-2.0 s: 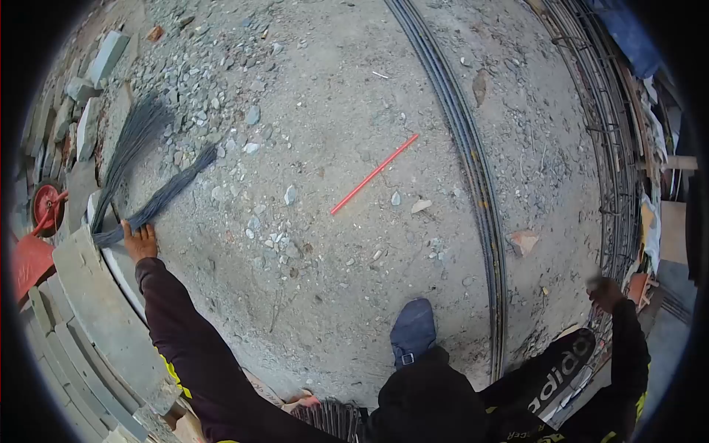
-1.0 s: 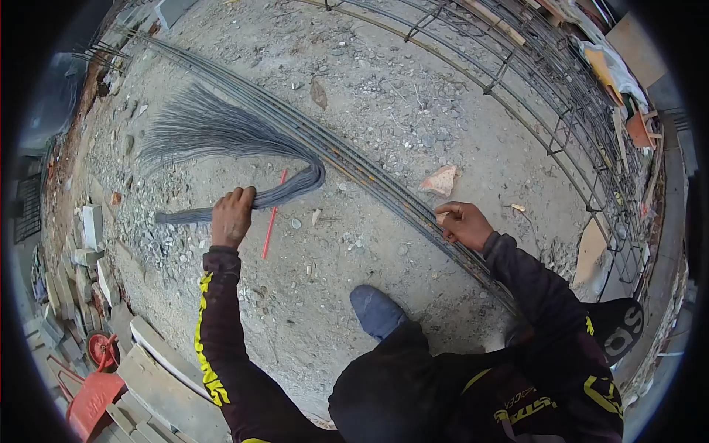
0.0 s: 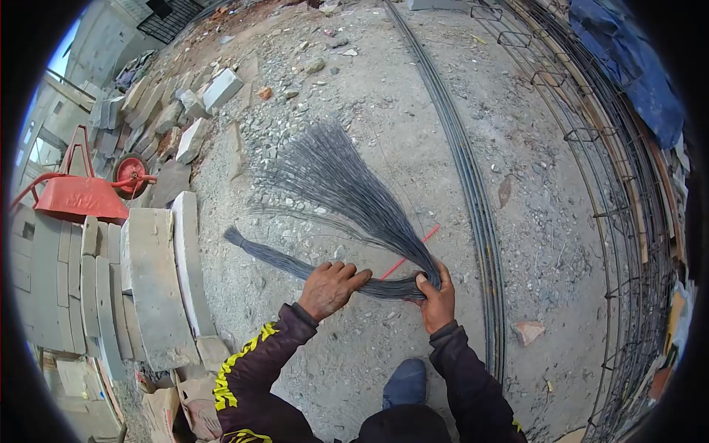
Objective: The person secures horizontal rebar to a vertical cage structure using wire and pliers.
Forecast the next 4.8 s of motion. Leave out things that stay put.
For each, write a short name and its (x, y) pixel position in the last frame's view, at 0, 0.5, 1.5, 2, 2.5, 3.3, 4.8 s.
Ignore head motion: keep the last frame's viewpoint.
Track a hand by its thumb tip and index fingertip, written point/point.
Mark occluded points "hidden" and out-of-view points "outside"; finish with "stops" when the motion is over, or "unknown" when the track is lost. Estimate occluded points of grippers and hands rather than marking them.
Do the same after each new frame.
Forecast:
length of tie wire: hidden hidden hidden (424, 274) (426, 279) (389, 289) hidden
left hand: (356, 286)/(367, 273) (401, 293)/(402, 276) (308, 260)/(287, 253) unknown
right hand: (423, 280)/(431, 259) (424, 280)/(426, 275) (423, 281)/(422, 280) stops

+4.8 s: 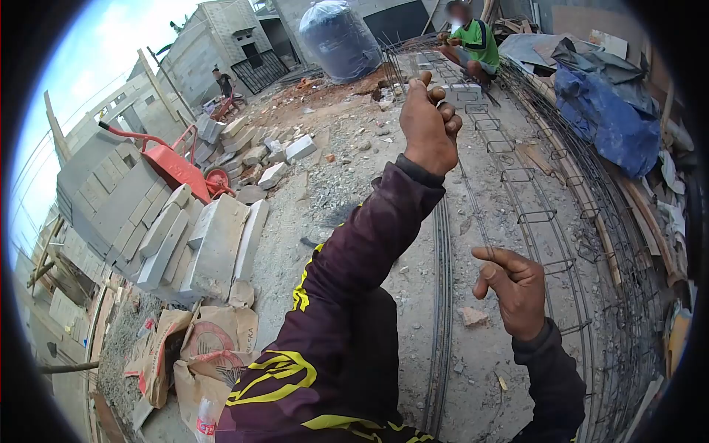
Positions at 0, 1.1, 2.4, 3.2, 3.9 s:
length of tie wire: (471, 199) (577, 312) (428, 206) (293, 237) (242, 281)
left hand: (417, 82)/(434, 79) (564, 327)/(573, 322) (372, 77)/(374, 79) (204, 140)/(202, 142) (137, 215)/(137, 213)
right hand: (485, 267)/(475, 255) (610, 281)/(602, 255) (446, 282)/(435, 265) (421, 340)/(419, 341) (428, 359)/(429, 361)

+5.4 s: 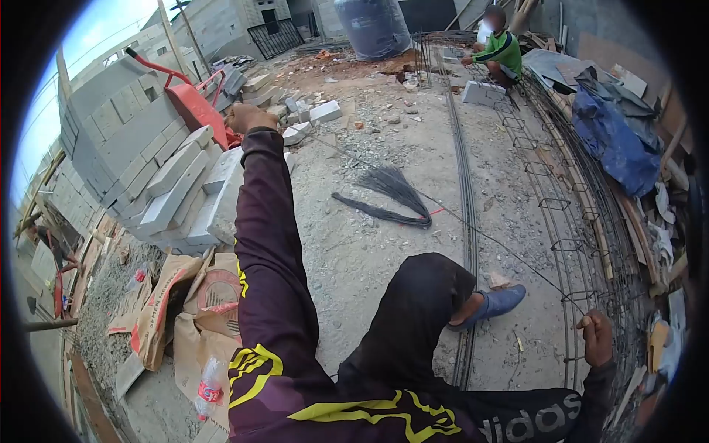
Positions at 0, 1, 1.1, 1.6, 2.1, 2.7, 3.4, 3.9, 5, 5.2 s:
length of tie wire: (443, 208) (587, 383) (577, 432) (557, 399) hidden hidden (613, 352) hidden (616, 362) (622, 375)
left hand: (240, 118)/(238, 117) (519, 135)/(520, 135) (556, 104)/(564, 108) (636, 173)/(635, 175) (648, 170)/(652, 175) unknown

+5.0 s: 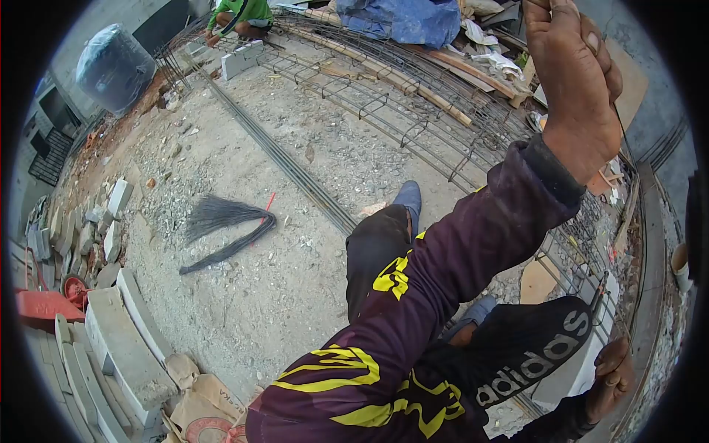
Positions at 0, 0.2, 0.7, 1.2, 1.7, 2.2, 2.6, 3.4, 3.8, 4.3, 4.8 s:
length of tie wire: (607, 266) (624, 278) (638, 240) (636, 358) (624, 357) (612, 358) (612, 352) (600, 332) (640, 287) (552, 247) (557, 243)
left hand: outside/(574, 5) (582, 18)/(598, 35) (583, 26)/(594, 35) (608, 279)/(608, 300) (604, 338)/(613, 336) (643, 263)/(650, 236) (639, 257)/(645, 237) (631, 227)/(645, 203) (657, 184)/(664, 178) (557, 209)/(559, 213) (563, 229)/(562, 231)
right hand: (613, 372)/(602, 374) (624, 398)/(622, 376) (625, 336)/(609, 338) unknown

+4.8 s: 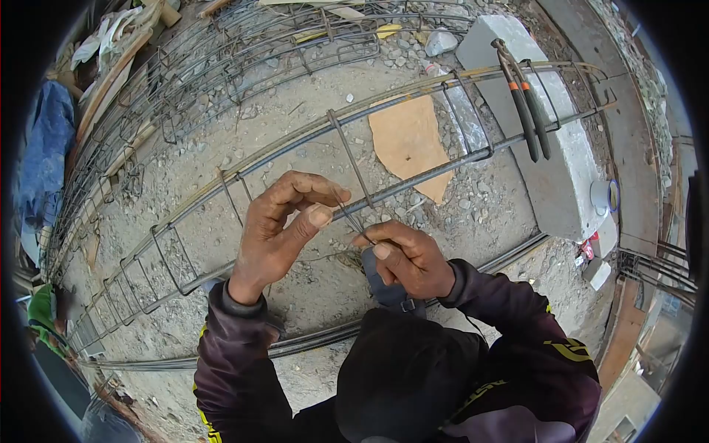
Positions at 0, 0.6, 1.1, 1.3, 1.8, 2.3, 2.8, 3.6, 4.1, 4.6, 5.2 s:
length of tie wire: (357, 225) (365, 219) (372, 216) (372, 217) (376, 216) (374, 213) (376, 215) (380, 221) (381, 203) (376, 193) (415, 173)
left hand: (329, 205)/(334, 199) (343, 188)/(349, 196) (363, 210)/(358, 203) (367, 213)/(360, 203) (369, 210)/(358, 199) (369, 211)/(354, 192) (373, 210)/(355, 193) (370, 210)/(358, 206) (373, 213)/(361, 209) (374, 211)/(358, 211) (374, 206)/(359, 211)
right hand: (378, 249)/(357, 233) (390, 246)/(374, 234) (385, 236)/(371, 218) (381, 236)/(370, 217) (382, 234)/(371, 213) (379, 233)/(370, 212) (381, 232)/(370, 212) (394, 240)/(384, 221) (406, 201)/(402, 190) (390, 185)/(382, 184) (471, 148)/(446, 149)

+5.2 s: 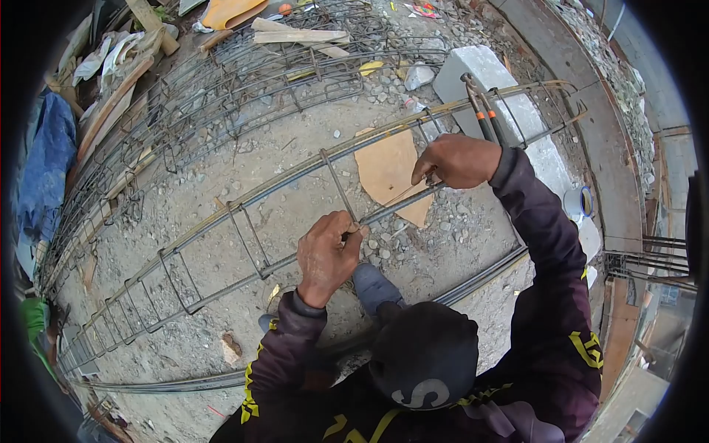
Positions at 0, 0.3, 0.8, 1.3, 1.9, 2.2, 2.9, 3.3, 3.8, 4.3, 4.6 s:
length of tie wire: (393, 200) (390, 208) (401, 203) (393, 219) (377, 238) (364, 232) (366, 235) (364, 242) (350, 228) (360, 241) (393, 247)
left hand: (360, 229)/(347, 234) (361, 229)/(347, 233) (361, 231)/(348, 234) (362, 231)/(349, 235) (363, 232)/(350, 235) (363, 230)/(351, 233) (360, 233)/(354, 234) (348, 237)/(350, 230) (349, 239)/(341, 210) (351, 238)/(348, 213) (352, 236)/(344, 218)
right hand: (441, 175)/(420, 178) (428, 180)/(412, 188) (424, 180)/(415, 182) (416, 222)/(405, 218) (391, 243)/(389, 221) (369, 243)/(365, 225) (382, 249)/(370, 235) (383, 261)/(377, 248) (359, 228)/(350, 222) (367, 253)/(374, 262) (437, 170)/(439, 165)

